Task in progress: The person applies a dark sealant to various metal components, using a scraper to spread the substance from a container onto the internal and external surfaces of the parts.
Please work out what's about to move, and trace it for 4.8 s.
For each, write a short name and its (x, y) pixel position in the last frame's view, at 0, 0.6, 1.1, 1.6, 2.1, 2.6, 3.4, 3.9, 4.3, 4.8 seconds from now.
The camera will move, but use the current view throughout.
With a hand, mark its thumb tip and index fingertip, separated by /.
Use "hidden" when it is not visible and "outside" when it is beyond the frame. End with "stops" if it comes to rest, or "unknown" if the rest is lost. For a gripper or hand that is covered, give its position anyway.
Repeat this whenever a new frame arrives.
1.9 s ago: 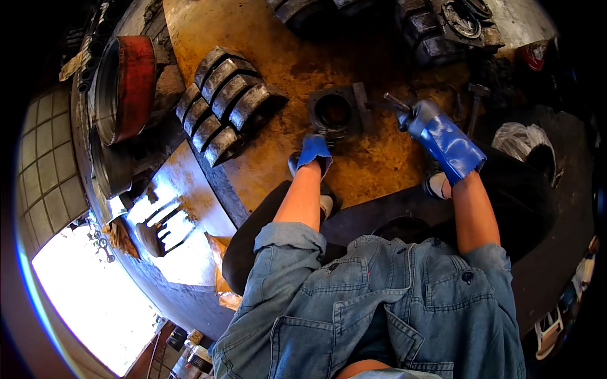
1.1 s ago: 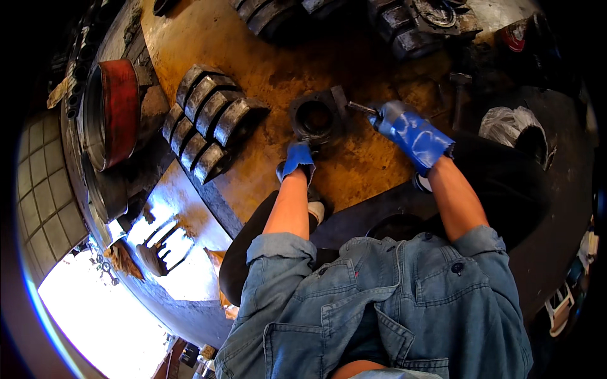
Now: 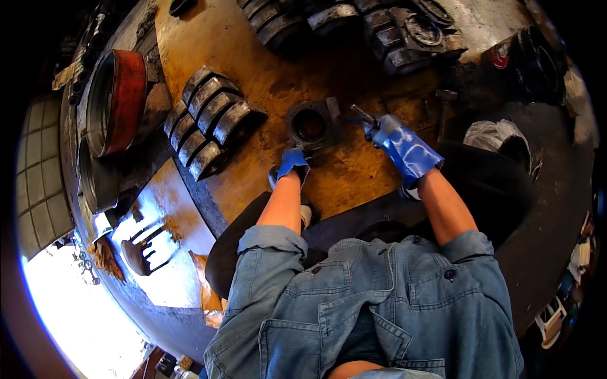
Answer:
flat metal scraper blade: (355, 119) (420, 114) (460, 113) (465, 111) (453, 95) stops
long steel bolt: (363, 114) (416, 131) (448, 145) (457, 136) (460, 136) (460, 136) hidden hidden hidden hidden
bent metal wire rod: hidden hidden (416, 96) (416, 96) (416, 96) (398, 98) (372, 101) (369, 105) (368, 104) (357, 106)
bunch of small metal fasteners: hidden hidden hidden hidden hidden (301, 150) (301, 147) (297, 137) (299, 139) (302, 141)
left hand: (299, 142)/(305, 145) (284, 137)/(289, 138) (291, 152)/(294, 154) (305, 151)/(307, 155) (310, 148)/(290, 140) (306, 151)/(290, 142) (296, 152)/(290, 149) (307, 146)/(301, 142) (319, 135)/(297, 125) (306, 143)/(296, 136)
right hand: (364, 125)/(366, 128) (547, 100)/(546, 81) (467, 128)/(460, 123) (455, 132)/(453, 141) (424, 116)/(433, 118) (415, 116)/(418, 117) (397, 120)/(398, 117) (381, 105)/(392, 110) (381, 113)/(390, 119) (366, 105)/(368, 111)

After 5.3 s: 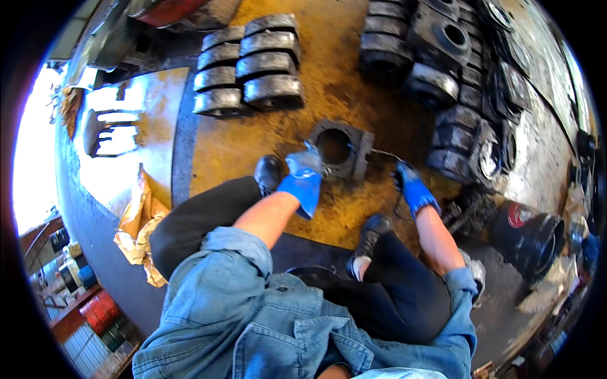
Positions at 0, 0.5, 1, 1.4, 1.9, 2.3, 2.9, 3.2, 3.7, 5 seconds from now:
bent metal wire rod: (396, 157) (393, 161) (398, 159) (392, 160) (395, 159) (395, 159) (382, 156) (378, 154) (391, 158) (403, 175)
left hand: (309, 160)/(306, 149) (311, 164)/(308, 142) (311, 164)/(306, 146) (314, 167)/(313, 163) (315, 166)/(313, 160) (313, 165)/(311, 157) (313, 167)/(313, 164) (314, 165)/(313, 159) (310, 165)/(307, 162) (301, 160)/(300, 154)
right hand: (396, 161)/(393, 160) (390, 163)/(387, 168) (394, 163)/(391, 166) (395, 166)/(392, 169) (393, 162)/(388, 167) (394, 162)/(389, 171) (386, 155)/(381, 167) (383, 156)/(379, 168) (392, 158)/(388, 168) (408, 180)/(404, 189)

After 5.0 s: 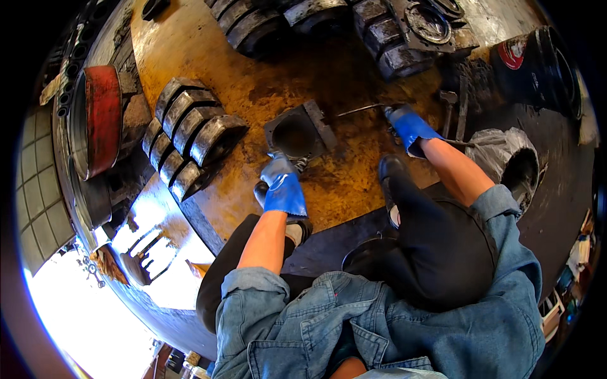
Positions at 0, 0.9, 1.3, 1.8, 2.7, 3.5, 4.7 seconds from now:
bent metal wire rod: (376, 106) (358, 119) (354, 119) (367, 115) (349, 120) (360, 116) (369, 113)
left hand: (285, 167)/(281, 163) (284, 172)/(281, 168) (289, 167)/(286, 163) (296, 164)/(277, 148) (297, 163)/(278, 151) (294, 164)/(282, 154) (297, 161)/(287, 152)
right hand: (382, 106)/(388, 117) (360, 119)/(368, 129) (356, 121)/(363, 132) (365, 119)/(367, 127) (351, 124)/(354, 133) (359, 122)/(362, 130) (373, 125)/(376, 130)

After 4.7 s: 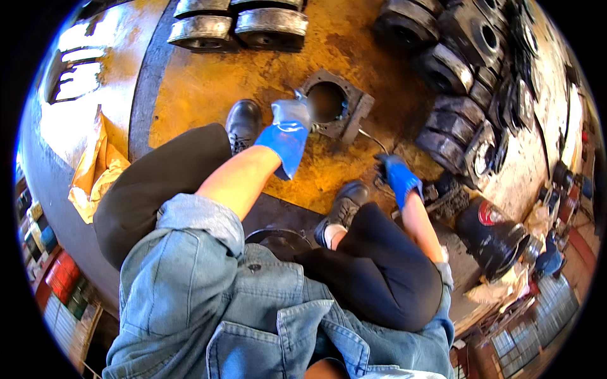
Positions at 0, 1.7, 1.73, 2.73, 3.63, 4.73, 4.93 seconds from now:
flat metal scraper blade: (444, 199) (445, 220) (443, 212) (440, 214) (563, 315) (371, 177) (368, 171)
long steel bolt: (414, 226) (414, 226) (414, 226) (420, 210) (511, 333) (358, 180) (352, 171)
bent metal wire rod: (381, 146) (429, 168) stops
left hand: (302, 119)/(300, 104) (307, 125)/(293, 96) (307, 124)/(292, 95) (312, 124)/(293, 100) (321, 153)/(316, 142) (309, 138)/(300, 114) (307, 136)/(302, 113)
right hand: (377, 156)/(373, 161) (429, 216)/(427, 214) (425, 216)/(425, 216) (403, 221)/(413, 218) (541, 314)/(551, 283) (347, 195)/(354, 175) (339, 186)/(341, 180)

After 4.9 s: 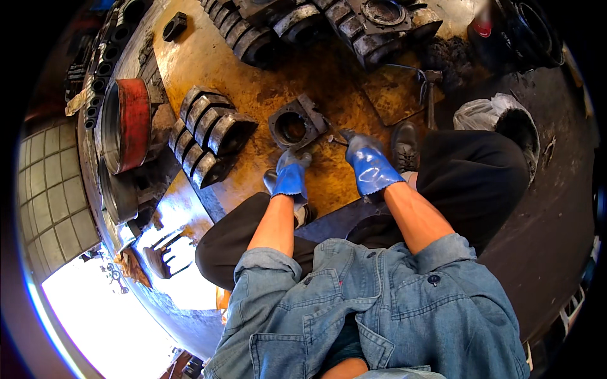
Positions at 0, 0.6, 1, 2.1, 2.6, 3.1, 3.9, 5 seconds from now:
flat metal scraper blade: (334, 130) (330, 120) (327, 122) (322, 107) (335, 124) (311, 148) (309, 115) (283, 118)
long steel bolt: (338, 141) (337, 128) (325, 138) (333, 128) (345, 127) (301, 191) (299, 155) (254, 148)
right hand: (352, 157)/(353, 152) (343, 144)/(344, 134) (339, 146)/(332, 132) (340, 132)/(336, 123) (350, 138)/(350, 135) (341, 162)/(324, 150) (329, 129)/(326, 119) (286, 112)/(288, 108)

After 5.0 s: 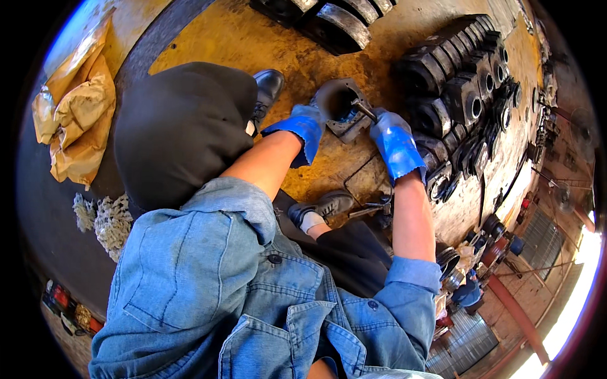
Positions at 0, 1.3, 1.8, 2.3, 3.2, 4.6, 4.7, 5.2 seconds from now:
flat metal scraper blade: (366, 111) (355, 118) (360, 112) (369, 111) (352, 122) (469, 258) (447, 285) (338, 277)
long steel bolt: (362, 107) (371, 101) (394, 99) (380, 109) (383, 115) (474, 286) (449, 311) hidden
left hand: (315, 125)/(320, 122) (318, 123)/(322, 120) (322, 124)/(324, 119) (326, 120)/(331, 117) (311, 126)/(317, 122) (320, 115)/(323, 110) (320, 118)/(321, 113) (305, 113)/(313, 104)
right hand: (377, 120)/(375, 117) (368, 124)/(366, 130) (375, 118)/(369, 123) (379, 117)/(381, 115) (360, 127)/(352, 132) (471, 269)/(469, 266) (449, 294)/(447, 290) (320, 280)/(320, 279)

